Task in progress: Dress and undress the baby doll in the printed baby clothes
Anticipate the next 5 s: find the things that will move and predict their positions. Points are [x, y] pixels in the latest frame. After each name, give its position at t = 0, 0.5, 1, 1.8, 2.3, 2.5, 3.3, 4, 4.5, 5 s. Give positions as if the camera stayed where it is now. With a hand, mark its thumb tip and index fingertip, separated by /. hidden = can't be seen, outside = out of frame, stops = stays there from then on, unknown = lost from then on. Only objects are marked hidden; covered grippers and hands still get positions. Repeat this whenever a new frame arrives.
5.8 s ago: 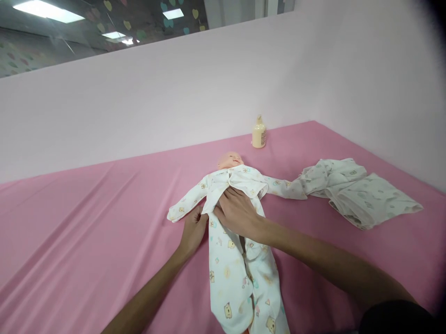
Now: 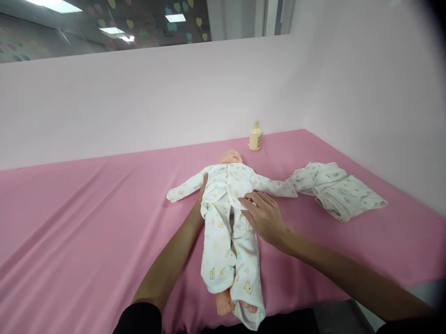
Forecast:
bear-print baby shirt: [229, 182] [230, 184] [231, 189] [229, 196] [232, 198] stops
right hand: [245, 205]/[240, 204] [244, 208]/[241, 211] [248, 220]/[244, 224] [233, 182]/[235, 181] [227, 166]/[226, 167] [228, 167]/[226, 168] [233, 171]/[235, 172] [236, 168]/[237, 169] [229, 178]/[236, 177] [231, 178]/[228, 178]

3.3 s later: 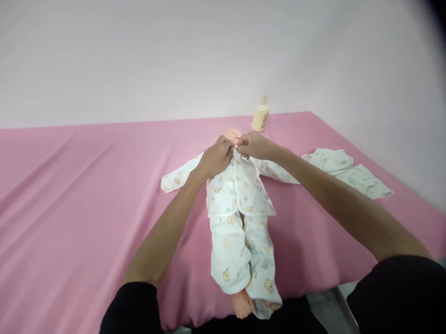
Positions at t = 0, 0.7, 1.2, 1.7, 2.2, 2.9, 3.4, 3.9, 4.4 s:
left hand: [231, 151]/[233, 153] [229, 152]/[230, 155] [228, 156]/[233, 154] [228, 158]/[227, 160] [228, 162]/[229, 165] [234, 166]/[235, 167] [233, 166]/[231, 169] [232, 165]/[234, 166] [217, 158]/[223, 153]
right hand: [241, 153]/[243, 154] [243, 150]/[245, 151] [237, 161]/[245, 161] [239, 161]/[234, 162] [239, 161]/[242, 165] [244, 168]/[247, 168] [244, 168]/[244, 166] [243, 164]/[245, 166] [263, 158]/[266, 161]

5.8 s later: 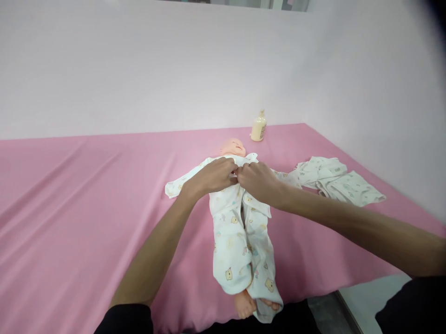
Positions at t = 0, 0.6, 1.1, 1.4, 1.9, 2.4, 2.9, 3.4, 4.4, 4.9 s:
bear-print baby shirt: [238, 187] [238, 186] [239, 186] [238, 186] [240, 184] [265, 179] [266, 180] [264, 180] [201, 192] [201, 190]
left hand: [236, 178]/[231, 181] [236, 177]/[236, 184] [235, 178]/[237, 185] [234, 176]/[234, 183] [235, 176]/[231, 181] [183, 173]/[178, 177] [218, 170]/[216, 176] [213, 168]/[209, 173] [200, 157]/[198, 161] [202, 165]/[192, 171]
right hand: [254, 182]/[247, 188] [246, 179]/[250, 182] [245, 181]/[245, 182] [246, 182]/[247, 182] [250, 178]/[253, 177] [301, 172]/[301, 173] [284, 175]/[283, 173] [275, 170]/[275, 165] [211, 178]/[206, 171] [216, 176]/[211, 166]

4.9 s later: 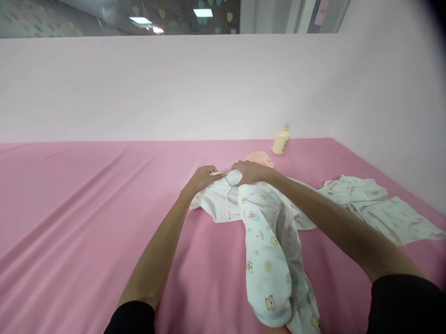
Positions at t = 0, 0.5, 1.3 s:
right hand: [238, 186]/[234, 175] [241, 181]/[235, 166] [227, 182]/[221, 173]

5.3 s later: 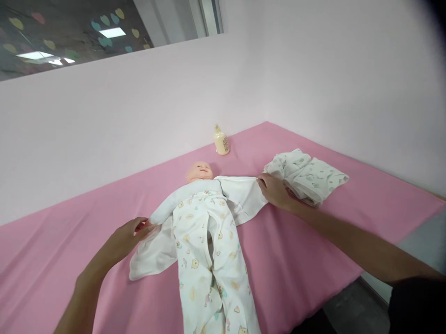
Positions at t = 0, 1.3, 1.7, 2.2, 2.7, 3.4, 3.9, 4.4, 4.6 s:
bear-print baby shirt: [238, 196] [242, 194] [243, 195] [240, 188] [238, 181] [243, 182] [250, 186] [249, 194] [248, 197]
right hand: [259, 179]/[257, 184] [257, 180]/[266, 187] [253, 187]/[268, 191] [255, 170]/[268, 174] [253, 156]/[264, 160] [256, 158]/[266, 162] [271, 166]/[278, 166] unknown

